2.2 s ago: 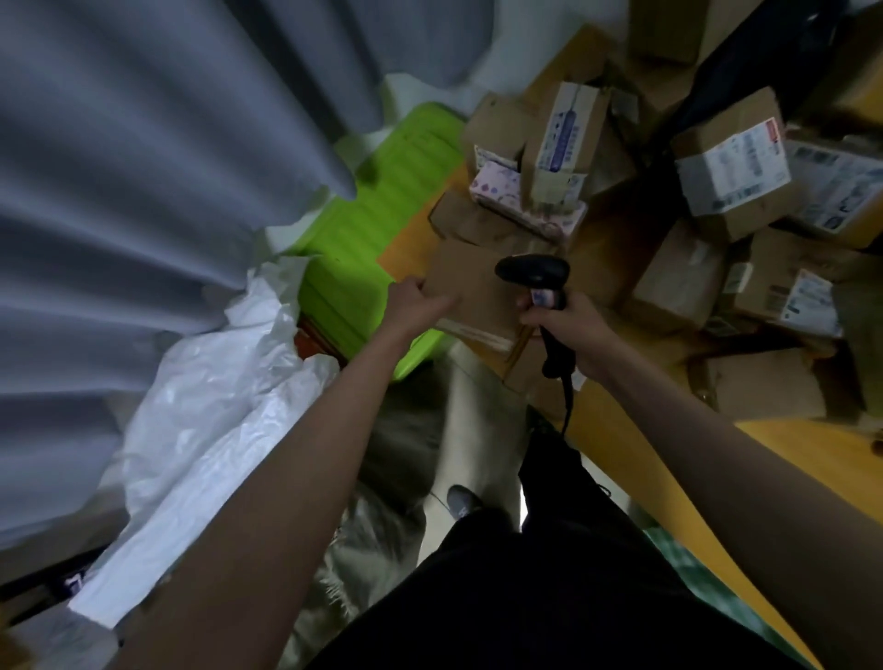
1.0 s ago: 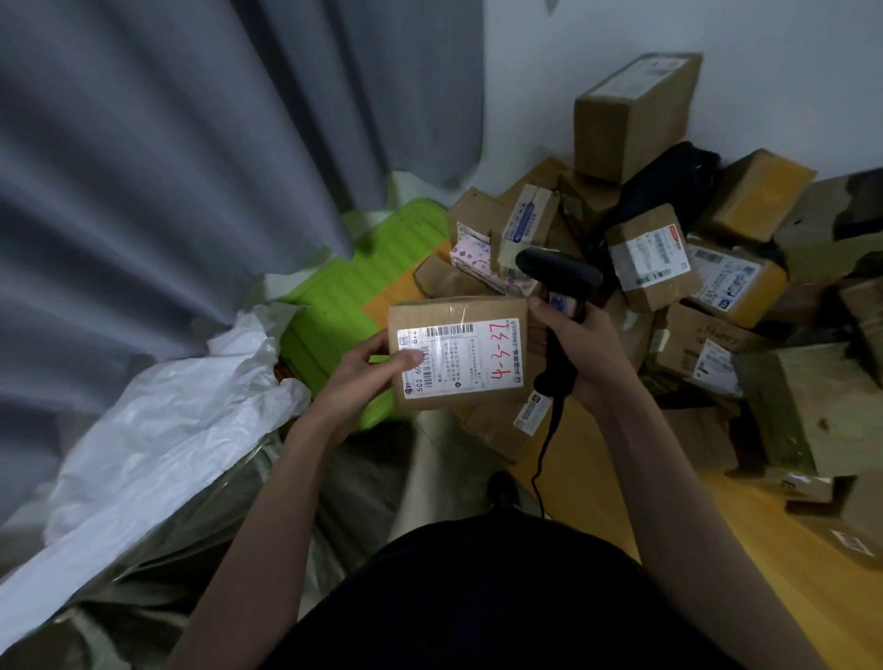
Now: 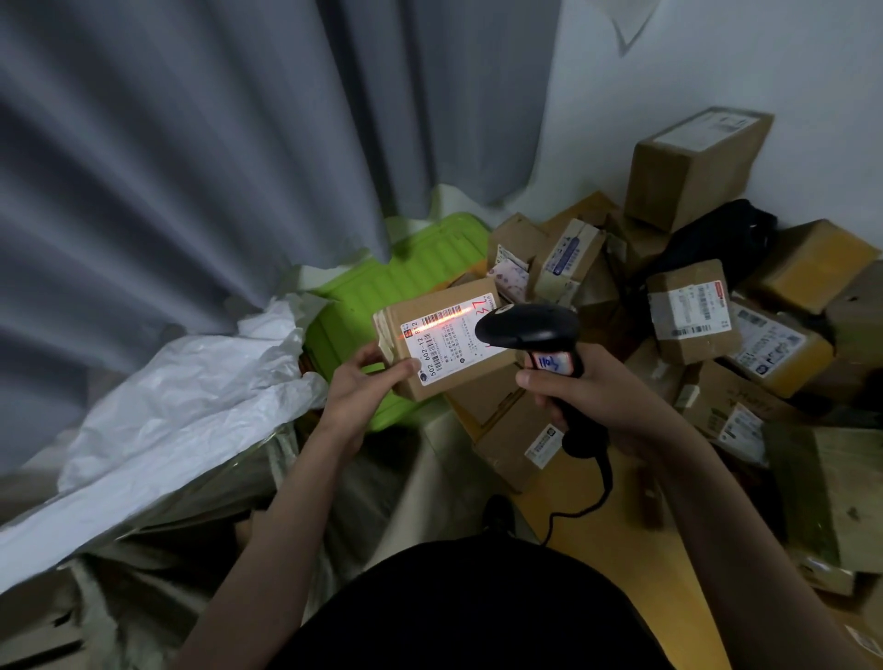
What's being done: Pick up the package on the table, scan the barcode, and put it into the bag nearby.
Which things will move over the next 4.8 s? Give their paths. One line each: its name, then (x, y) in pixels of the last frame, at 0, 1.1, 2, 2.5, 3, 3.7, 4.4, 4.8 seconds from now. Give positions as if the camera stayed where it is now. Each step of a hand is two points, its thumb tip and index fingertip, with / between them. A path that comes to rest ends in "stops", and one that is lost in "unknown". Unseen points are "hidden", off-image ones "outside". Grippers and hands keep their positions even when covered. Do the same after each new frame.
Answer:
black handheld barcode scanner: (541, 340) (275, 526) (521, 473) (568, 462) (565, 450) (576, 413) (510, 403) (445, 432)
cardboard box with red handwriting on label: (444, 338) (149, 603) hidden hidden hidden hidden hidden hidden
flat cardboard box with white label: (523, 441) (523, 441) (523, 441) (533, 424) (536, 424) (518, 417) (457, 375) (399, 401)
left hand: (419, 361)/(399, 344) (148, 621)/(119, 613) (398, 464)/(399, 423) (501, 456)/(492, 445) (523, 471)/(508, 449) (489, 445)/(494, 425) (412, 423)/(421, 403) (362, 457)/(372, 436)
right hand: (517, 379)/(531, 392) (268, 563)/(275, 567) (501, 500)/(506, 503) (545, 475)/(549, 475) (543, 462)/(549, 459) (554, 437)/(557, 432) (506, 444)/(516, 433) (449, 476)/(453, 460)

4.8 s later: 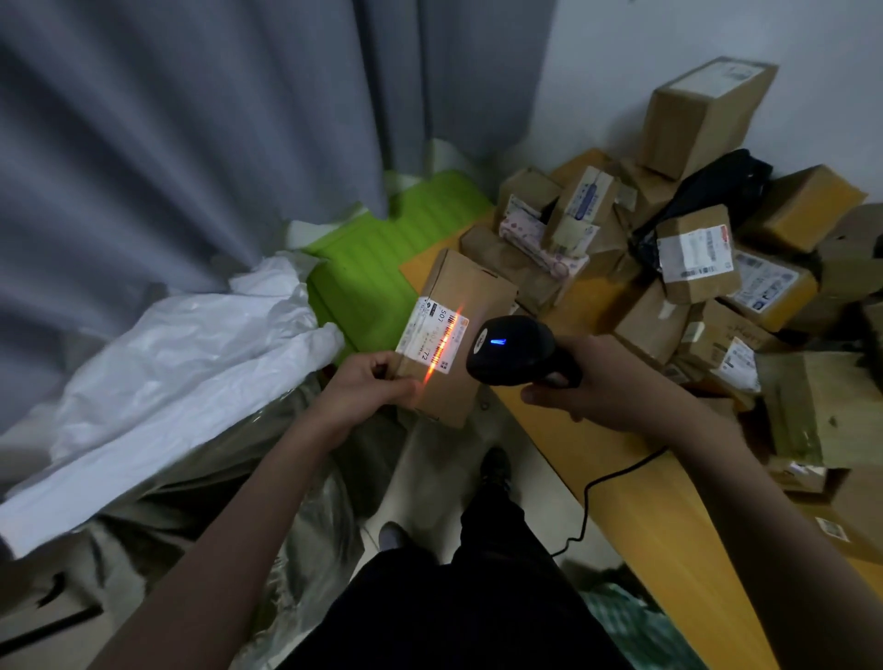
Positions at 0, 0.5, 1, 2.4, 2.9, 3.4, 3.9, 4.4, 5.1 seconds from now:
black handheld barcode scanner: (517, 354) (358, 442) (286, 494) (570, 382) (704, 255) (745, 255) (723, 246) (735, 256) (751, 272)
flat cardboard box with white label: (451, 336) (323, 444) (196, 550) hidden hidden hidden hidden hidden hidden
left hand: (414, 391)/(421, 373) (288, 517)/(291, 492) (156, 603)/(146, 593) (434, 385)/(429, 355) (571, 237)/(554, 225) (625, 219)/(599, 208) (603, 191)/(575, 210) (585, 233)/(571, 225) (584, 255)/(571, 245)
right hand: (523, 393)/(528, 378) (368, 482)/(389, 467) (299, 530)/(314, 518) (549, 423)/(562, 413) (684, 289)/(695, 283) (721, 284)/(742, 278) (702, 276)/(716, 273) (705, 281)/(704, 284) (716, 296)/(711, 302)

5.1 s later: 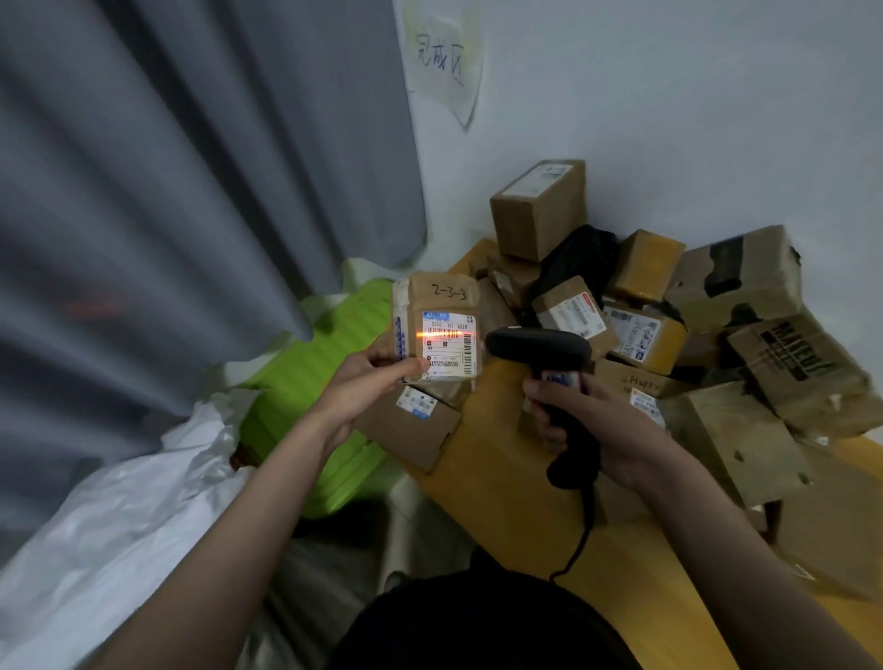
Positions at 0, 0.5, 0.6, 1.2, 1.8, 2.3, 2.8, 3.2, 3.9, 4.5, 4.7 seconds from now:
black handheld barcode scanner: (548, 361) (408, 393) (361, 418) (158, 620) (141, 611) (433, 537) (635, 481) (678, 388) (620, 324) (655, 323) (677, 334)
small cardboard box marked 2-3-3: (439, 326) (318, 404) (285, 440) outside outside hidden hidden hidden hidden hidden hidden
small cardboard box with red-logo label: (574, 316) (574, 316) (574, 316) (574, 316) (574, 316) (574, 316) (574, 316) (574, 316) (571, 321) (571, 326) (572, 334)
left hand: (427, 365)/(423, 355) (311, 447)/(312, 438) (279, 487)/(277, 477) outside outside (308, 532)/(305, 507) (478, 453)/(467, 429) (536, 373)/(521, 352) (561, 308)/(555, 284) (548, 300)/(540, 299) (546, 317)/(546, 314)
right hand: (524, 389)/(527, 393) (396, 428)/(410, 443) (350, 457)/(365, 467) (152, 666)/(168, 665) (141, 650)/(149, 658) (403, 584)/(416, 576) (606, 521)/(606, 511) (650, 420)/(654, 406) (595, 334)/(606, 327) (622, 339)/(635, 328) (647, 358)/(656, 343)

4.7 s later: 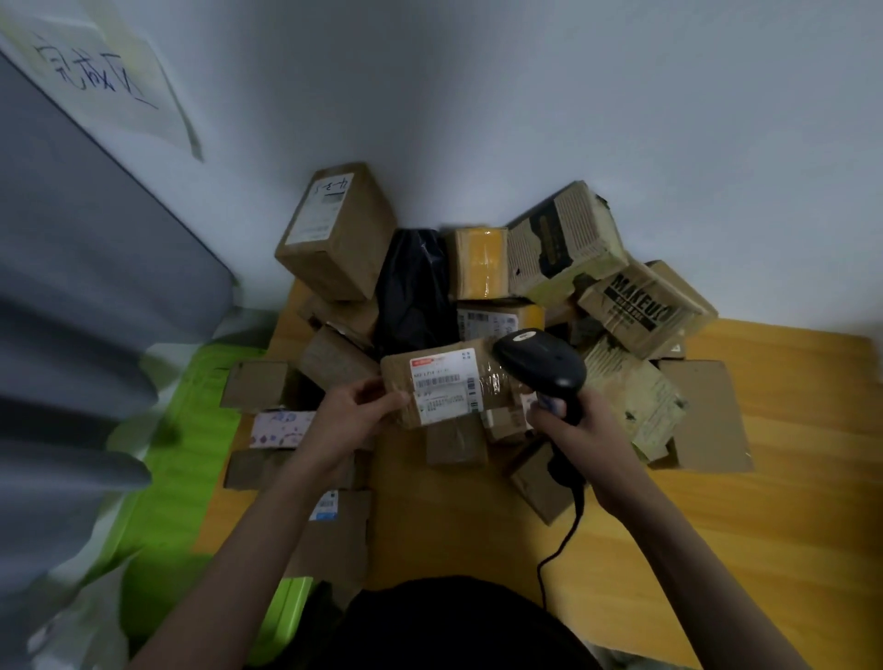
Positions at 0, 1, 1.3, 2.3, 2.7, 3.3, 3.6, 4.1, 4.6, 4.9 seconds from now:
black handheld barcode scanner: (544, 370) (573, 461) (575, 535) outside outside outside outside (485, 573) (355, 480) (320, 468)
small cardboard box with red-logo label: (441, 383) (453, 397) (431, 475) outside outside hidden hidden hidden hidden hidden
left hand: (406, 394)/(403, 382) (419, 430)/(404, 406) (401, 525)/(389, 523) outside outside outside outside (340, 650)/(298, 607) (249, 514)/(230, 502) (252, 481)/(235, 473)
right hand: (527, 410)/(529, 388) (571, 520)/(565, 504) (580, 600)/(570, 580) outside outside outside outside (498, 620)/(490, 609) (361, 512)/(357, 495) (334, 495)/(330, 485)

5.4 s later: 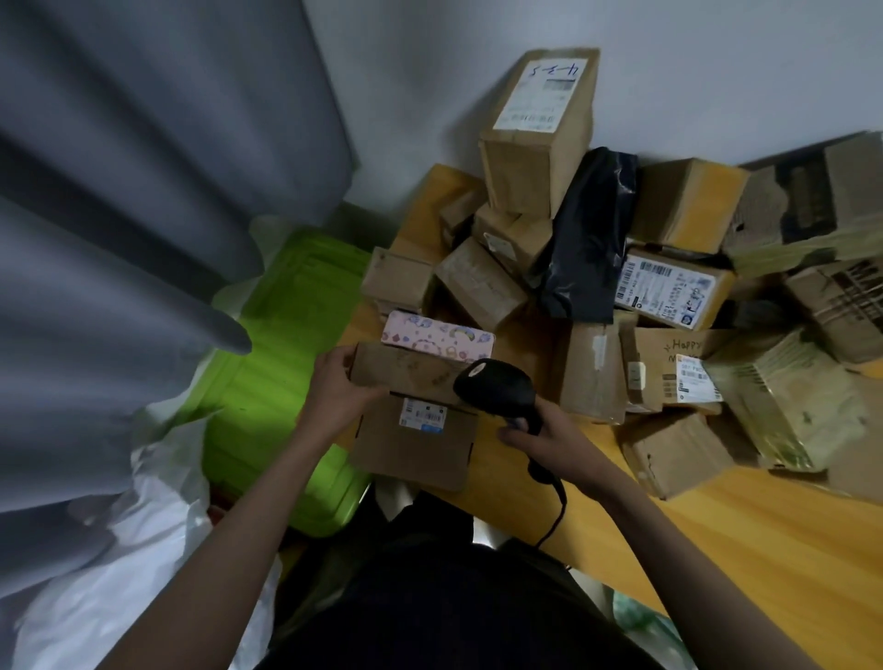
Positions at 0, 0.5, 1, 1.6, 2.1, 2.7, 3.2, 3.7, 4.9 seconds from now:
black handheld barcode scanner: (501, 394) (692, 397) (823, 430) (863, 443) (875, 431) (858, 431) (851, 502) (836, 576) outside
long taped cardboard box marked 2-1-3: (417, 374) (525, 377) (579, 397) (597, 413) (609, 406) (589, 381) (596, 366) (568, 455) outside
left hand: (387, 390)/(362, 352) (461, 387)/(451, 336) (525, 393)/(497, 387) (561, 461)/(538, 427) (585, 456)/(563, 403) (569, 435)/(525, 395) (591, 435)/(529, 382) (578, 558)/(528, 519) outside
right hand: (503, 435)/(515, 427) (662, 435)/(667, 403) (773, 462)/(767, 437) (796, 482)/(828, 458) (804, 471)/(811, 443) (808, 474)/(810, 445) (815, 559)/(815, 551) (810, 637)/(788, 595) outside

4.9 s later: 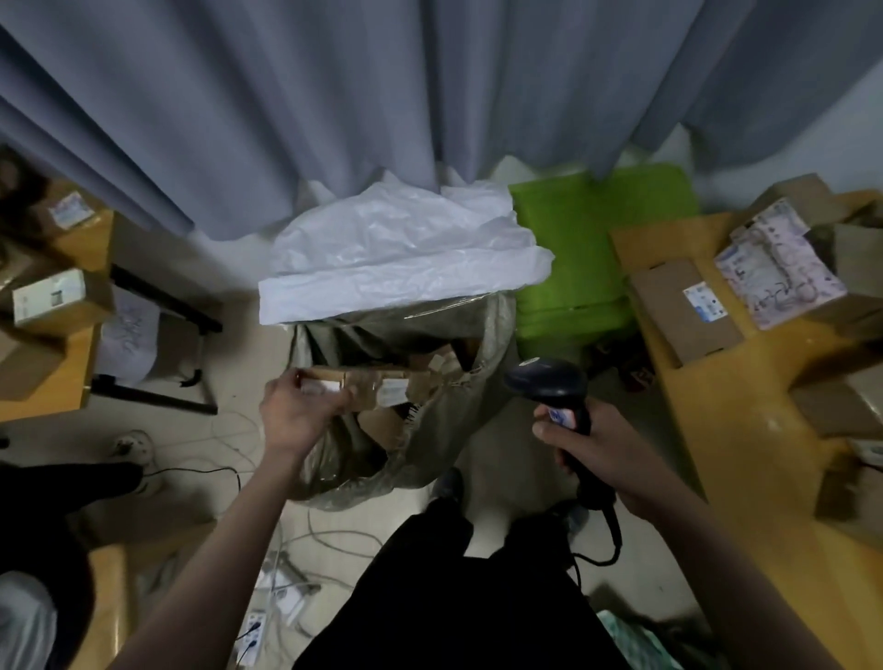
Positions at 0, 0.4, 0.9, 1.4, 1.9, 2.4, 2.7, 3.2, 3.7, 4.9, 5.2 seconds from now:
black handheld barcode scanner: (553, 390) (561, 398) (785, 417) outside outside outside outside outside outside (749, 415) (616, 402)
long taped cardboard box marked 2-1-3: (362, 390) (401, 365) hidden hidden hidden hidden hidden hidden hidden hidden hidden
taped cardboard box with 15H label: (842, 398) (842, 398) (842, 398) (842, 398) (842, 398) (862, 377) (841, 370) outside outside (535, 423) (428, 445)
left hand: (356, 390)/(324, 388) (409, 376)/(398, 347) (587, 365)/(582, 329) (849, 418)/(840, 376) outside outside/(870, 340) (877, 402)/(821, 334) outside outside (580, 514)/(540, 486) (457, 513)/(432, 510)
right hand: (536, 426)/(535, 425) (540, 435)/(540, 433) (748, 441)/(746, 436) outside outside outside outside outside outside (731, 454)/(736, 463) (609, 438)/(612, 442)

